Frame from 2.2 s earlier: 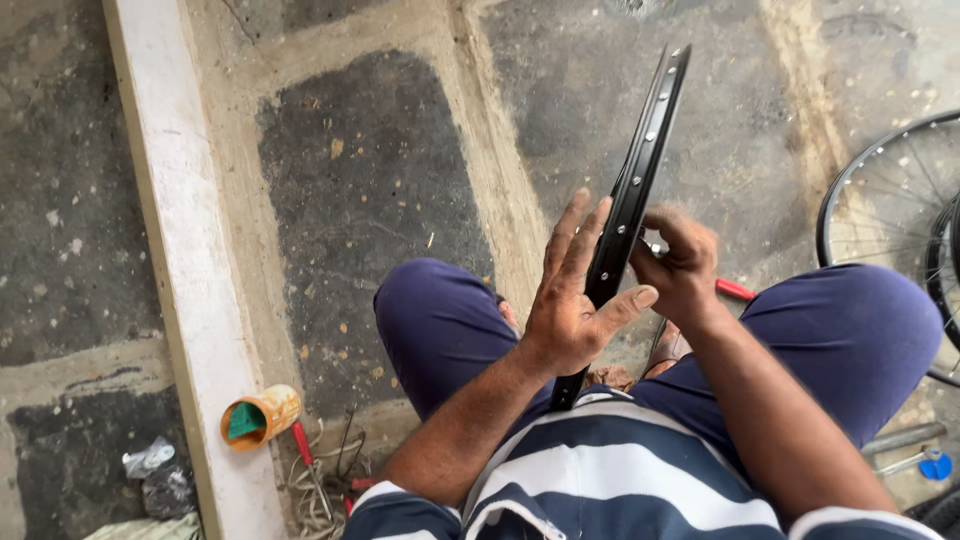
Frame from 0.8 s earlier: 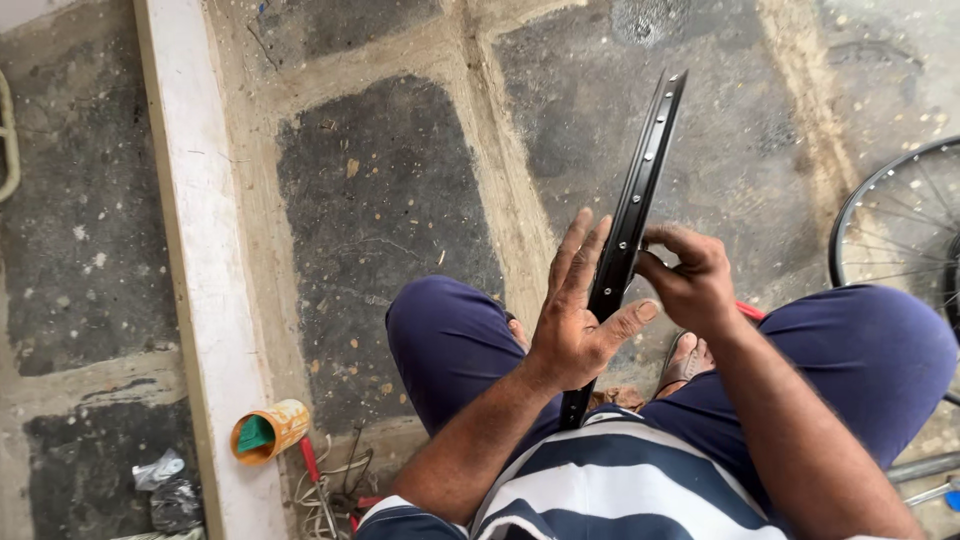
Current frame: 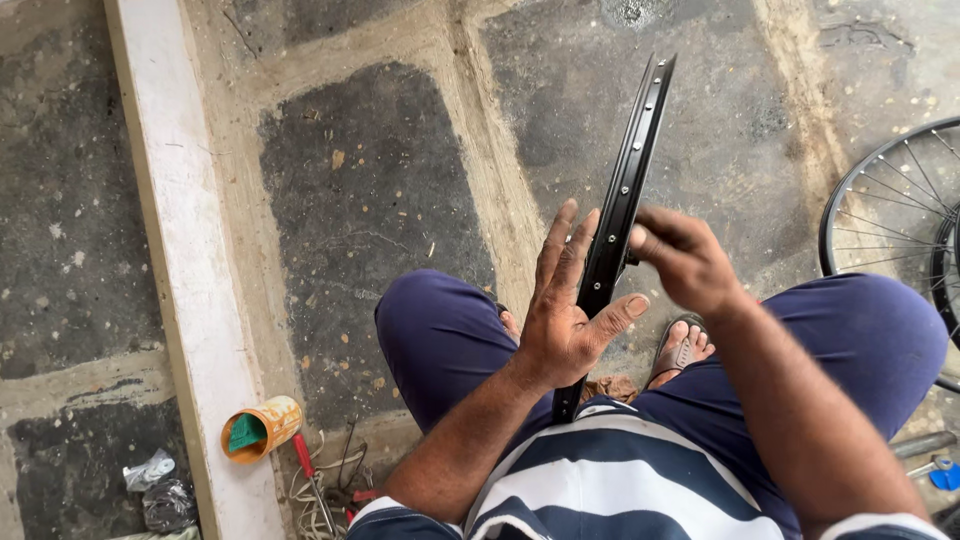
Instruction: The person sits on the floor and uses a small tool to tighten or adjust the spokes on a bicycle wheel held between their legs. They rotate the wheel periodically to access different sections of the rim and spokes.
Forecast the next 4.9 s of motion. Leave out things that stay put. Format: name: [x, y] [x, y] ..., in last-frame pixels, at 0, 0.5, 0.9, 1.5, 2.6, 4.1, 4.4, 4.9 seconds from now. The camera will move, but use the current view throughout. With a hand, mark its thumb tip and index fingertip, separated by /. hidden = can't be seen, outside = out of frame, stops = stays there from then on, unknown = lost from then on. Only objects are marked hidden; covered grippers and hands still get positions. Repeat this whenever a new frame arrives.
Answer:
left hand: [638, 305]/[589, 215] [636, 311]/[589, 221] [639, 311]/[590, 220] [632, 309]/[583, 219] [636, 307]/[586, 219] [638, 313]/[592, 220] [640, 308]/[591, 220] [618, 333]/[600, 254]
right hand: [629, 235]/[607, 214] [645, 240]/[625, 225] [640, 235]/[614, 215] [625, 265]/[604, 231] [609, 241]/[628, 238] [634, 248]/[608, 221] [624, 249]/[634, 231] [664, 167]/[659, 162]

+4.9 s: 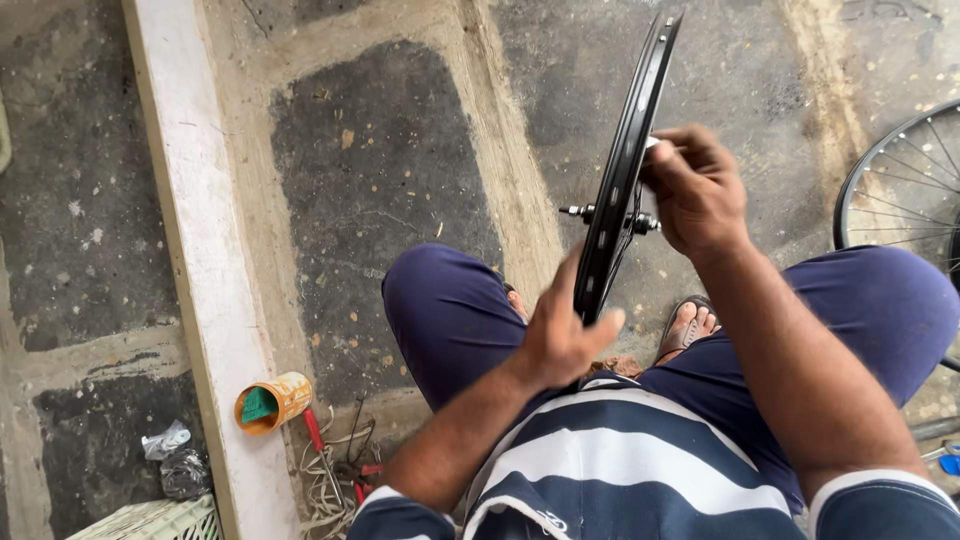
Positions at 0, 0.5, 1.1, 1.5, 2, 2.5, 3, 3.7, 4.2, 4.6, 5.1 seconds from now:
black spoked bicycle wheel: [617, 210] [620, 206] [651, 223] [654, 214] [646, 210] [642, 218] [633, 220] [637, 222] [633, 210] [627, 224] [622, 215]
left hand: [615, 312]/[596, 234] [627, 286]/[583, 189] [622, 235]/[651, 235] [627, 213]/[647, 228] [615, 221]/[646, 218] [613, 217]/[638, 224] [607, 215]/[643, 220] [618, 208]/[647, 212] [620, 339]/[601, 260] [616, 302]/[606, 206] [613, 289]/[574, 187]
right hand: [660, 146]/[656, 141] [633, 216]/[619, 184] [618, 217]/[654, 208] [633, 202]/[664, 198] [616, 204]/[652, 195] [627, 201]/[649, 205] [627, 248]/[625, 204] [631, 232]/[636, 194] [664, 201]/[655, 195] [674, 124]/[663, 125] [636, 210]/[617, 195]

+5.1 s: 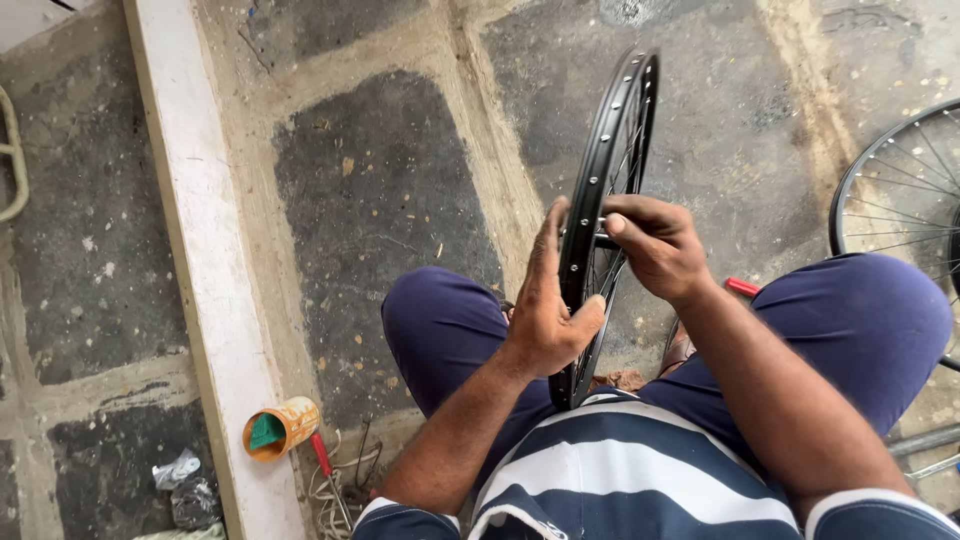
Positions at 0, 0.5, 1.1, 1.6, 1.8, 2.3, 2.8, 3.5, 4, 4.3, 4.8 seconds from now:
black spoked bicycle wheel: [600, 229] [594, 243] [599, 246] [600, 249] [599, 243] [610, 241] [609, 247] [608, 241] stops
left hand: [594, 302]/[550, 204] [612, 293]/[560, 210] [614, 292]/[562, 207] [621, 293]/[572, 209] [617, 301]/[569, 215] [632, 304]/[587, 216] [630, 304]/[587, 215] [631, 306]/[586, 219] [629, 305]/[585, 219] [627, 302]/[583, 218] [623, 303]/[570, 216]
right hand: [616, 224]/[597, 210] [615, 239]/[588, 239] [608, 247]/[584, 235] [587, 233]/[579, 213] [586, 249]/[574, 242] [608, 235]/[625, 233] [629, 239]/[602, 218] [608, 247]/[628, 225] [622, 245]/[599, 221] [609, 247]/[624, 225] [614, 245]/[591, 218]

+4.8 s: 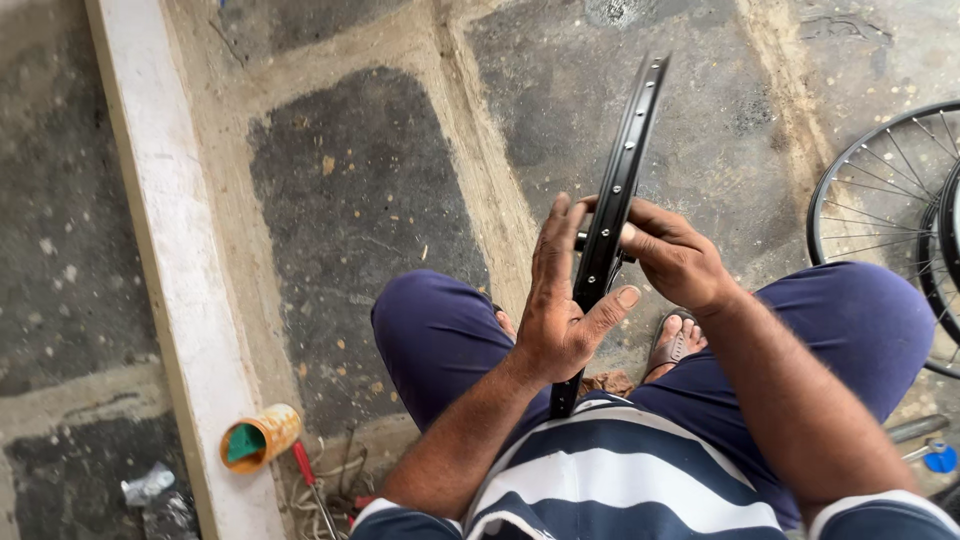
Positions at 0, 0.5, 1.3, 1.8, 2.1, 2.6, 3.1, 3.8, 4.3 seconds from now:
left hand: [629, 298]/[575, 210] [624, 295]/[554, 206] [630, 297]/[563, 208] [623, 296]/[558, 209] [624, 292]/[561, 208] [625, 294]/[562, 207] [618, 314]/[557, 230] [622, 294]/[572, 198] [632, 290]/[552, 194]
right hand: [619, 239]/[594, 213] [587, 233]/[616, 219] [626, 231]/[602, 216] [612, 248]/[590, 213] [602, 227]/[624, 227] [617, 232]/[590, 209] [585, 237]/[615, 221] [628, 220]/[612, 214] [606, 247]/[601, 220]

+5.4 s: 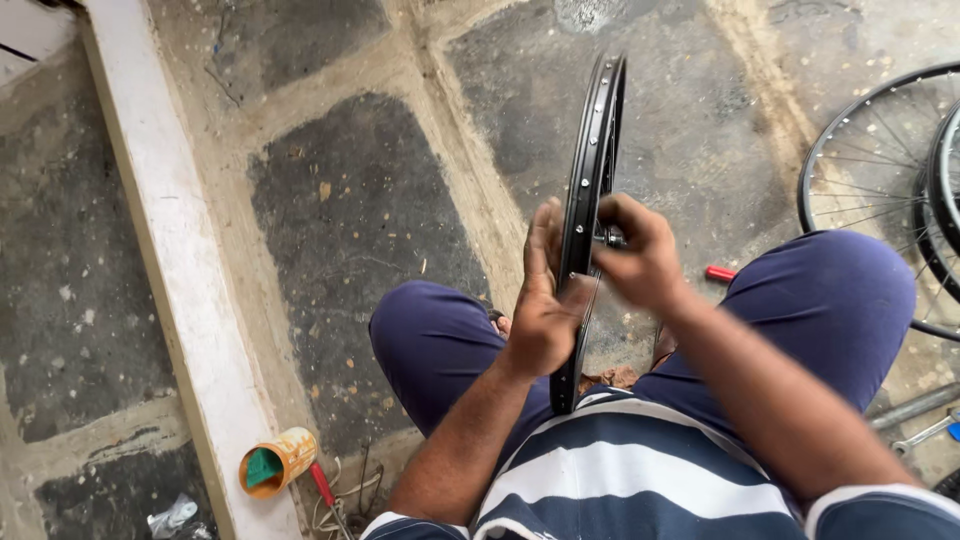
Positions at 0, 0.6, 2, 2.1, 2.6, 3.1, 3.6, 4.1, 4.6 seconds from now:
black spoked bicycle wheel: [585, 234] [601, 234] [574, 243] [569, 236] [567, 245] [578, 250] [584, 242] [580, 248] [574, 244]
left hand: [579, 279]/[550, 214] [579, 230]/[606, 241] [580, 311]/[553, 209] [582, 303]/[539, 200] [605, 276]/[542, 199] [605, 273]/[546, 199] [616, 274]/[558, 194] [608, 276]/[556, 202] [603, 277]/[555, 202]
right hand: [578, 241]/[577, 217] [601, 238]/[613, 218] [599, 239]/[597, 216] [592, 230]/[583, 207] [577, 230]/[577, 209] [586, 240]/[560, 224] [565, 226]/[558, 200] [577, 226]/[585, 221] [588, 241]/[575, 204]

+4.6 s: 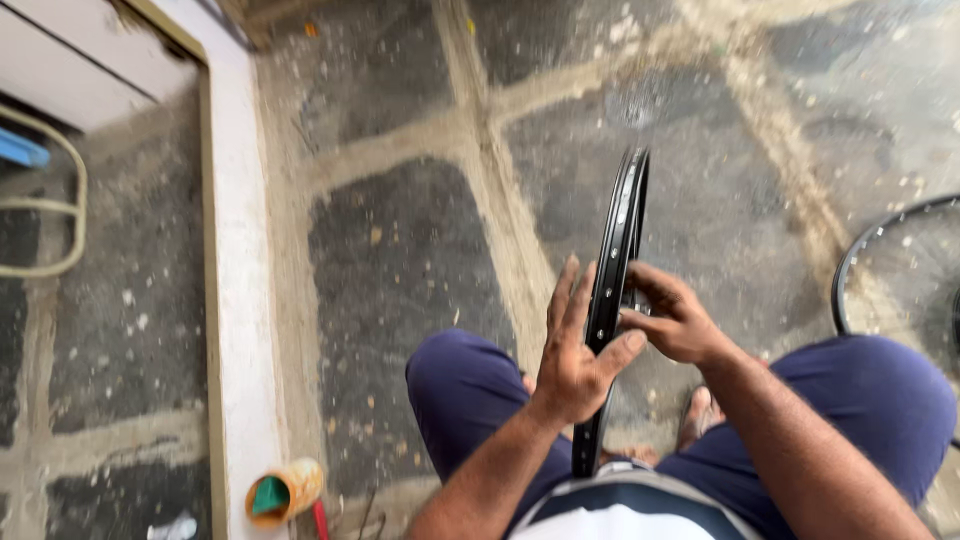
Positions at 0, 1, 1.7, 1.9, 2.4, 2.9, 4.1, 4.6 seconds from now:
black spoked bicycle wheel: [609, 307] [614, 307] [625, 303] [629, 310] [633, 310] [636, 309] [637, 306] [624, 312]
left hand: [637, 340]/[595, 266] [641, 351]/[597, 273] [598, 294]/[641, 292] [615, 281]/[645, 302] [586, 277]/[630, 320] [622, 300]/[656, 300] [618, 290]/[650, 315] [606, 276]/[635, 294]
right hand: [623, 307]/[612, 271] [633, 305]/[613, 282] [631, 315]/[634, 281] [634, 331]/[622, 277] [627, 292]/[648, 302] [644, 326]/[618, 277] [652, 320]/[649, 304] [638, 312]/[627, 273]

